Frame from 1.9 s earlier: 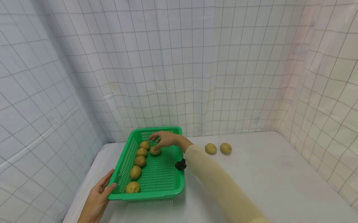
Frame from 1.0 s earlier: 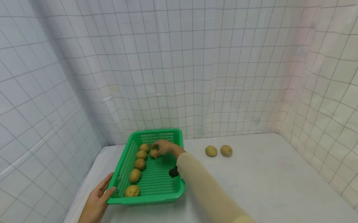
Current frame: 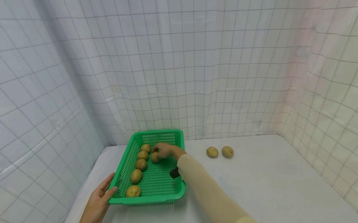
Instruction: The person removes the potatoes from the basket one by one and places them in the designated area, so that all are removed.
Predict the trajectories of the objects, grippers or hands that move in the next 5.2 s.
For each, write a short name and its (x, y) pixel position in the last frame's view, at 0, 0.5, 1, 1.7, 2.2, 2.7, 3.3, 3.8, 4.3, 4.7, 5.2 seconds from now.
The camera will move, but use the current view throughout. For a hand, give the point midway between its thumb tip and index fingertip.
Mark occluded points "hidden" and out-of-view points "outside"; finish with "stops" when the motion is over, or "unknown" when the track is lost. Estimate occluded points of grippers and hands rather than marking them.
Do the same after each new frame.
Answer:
yellow-brown potato: (156, 157) (154, 147) (156, 143) (164, 141) (172, 140) (181, 141) (194, 141) (208, 139) (223, 142) (231, 142) (239, 145)
right hand: (148, 154) (145, 145) (148, 141) (155, 139) (164, 138) (173, 138) (187, 139) (201, 137) (214, 139) (224, 140) (232, 142)

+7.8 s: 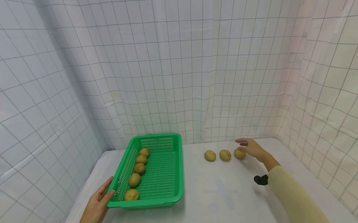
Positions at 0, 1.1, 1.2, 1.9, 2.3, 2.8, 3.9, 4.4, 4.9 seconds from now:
right hand: (230, 144) (218, 144) (217, 144) (207, 145) (200, 144) (191, 146) (174, 151) (167, 153) (164, 155)

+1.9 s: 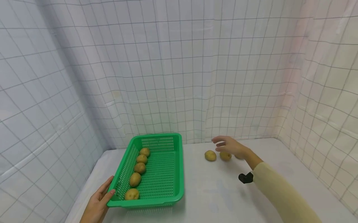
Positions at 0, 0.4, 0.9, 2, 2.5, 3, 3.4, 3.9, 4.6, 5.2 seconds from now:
right hand: (207, 145) (201, 144) (192, 146) (174, 151) (168, 153) (164, 155) (161, 156) (155, 157) (146, 161) (130, 175)

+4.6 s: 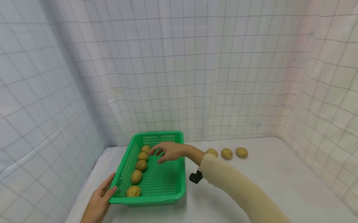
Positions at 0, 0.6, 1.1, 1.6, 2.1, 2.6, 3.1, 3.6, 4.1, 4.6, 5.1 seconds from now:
yellow potato: (134, 192) (134, 192) (134, 192) (134, 192) (133, 191) (133, 185) (137, 176) (139, 167) (139, 165) (147, 158) (157, 153)
right hand: (148, 159) (132, 173) (127, 185) (128, 193) (126, 192) (126, 185) (130, 174) (132, 167) (133, 163) (140, 158) (151, 153)

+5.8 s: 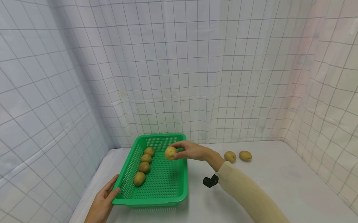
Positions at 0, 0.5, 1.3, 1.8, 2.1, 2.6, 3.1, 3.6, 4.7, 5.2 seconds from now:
yellow potato: (171, 153) (179, 151) (193, 152) (199, 151) (203, 151) (210, 151) (218, 150) (231, 150) (249, 150) (260, 153)
right hand: (165, 153) (173, 153) (187, 152) (193, 150) (196, 150) (204, 150) (212, 149) (225, 148) (243, 149) (254, 153)

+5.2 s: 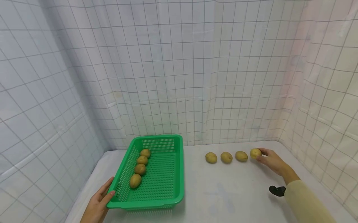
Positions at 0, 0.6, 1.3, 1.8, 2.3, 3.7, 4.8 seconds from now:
right hand: (249, 153) (251, 155) (250, 157) (251, 152) (244, 147) (219, 151) (204, 154)

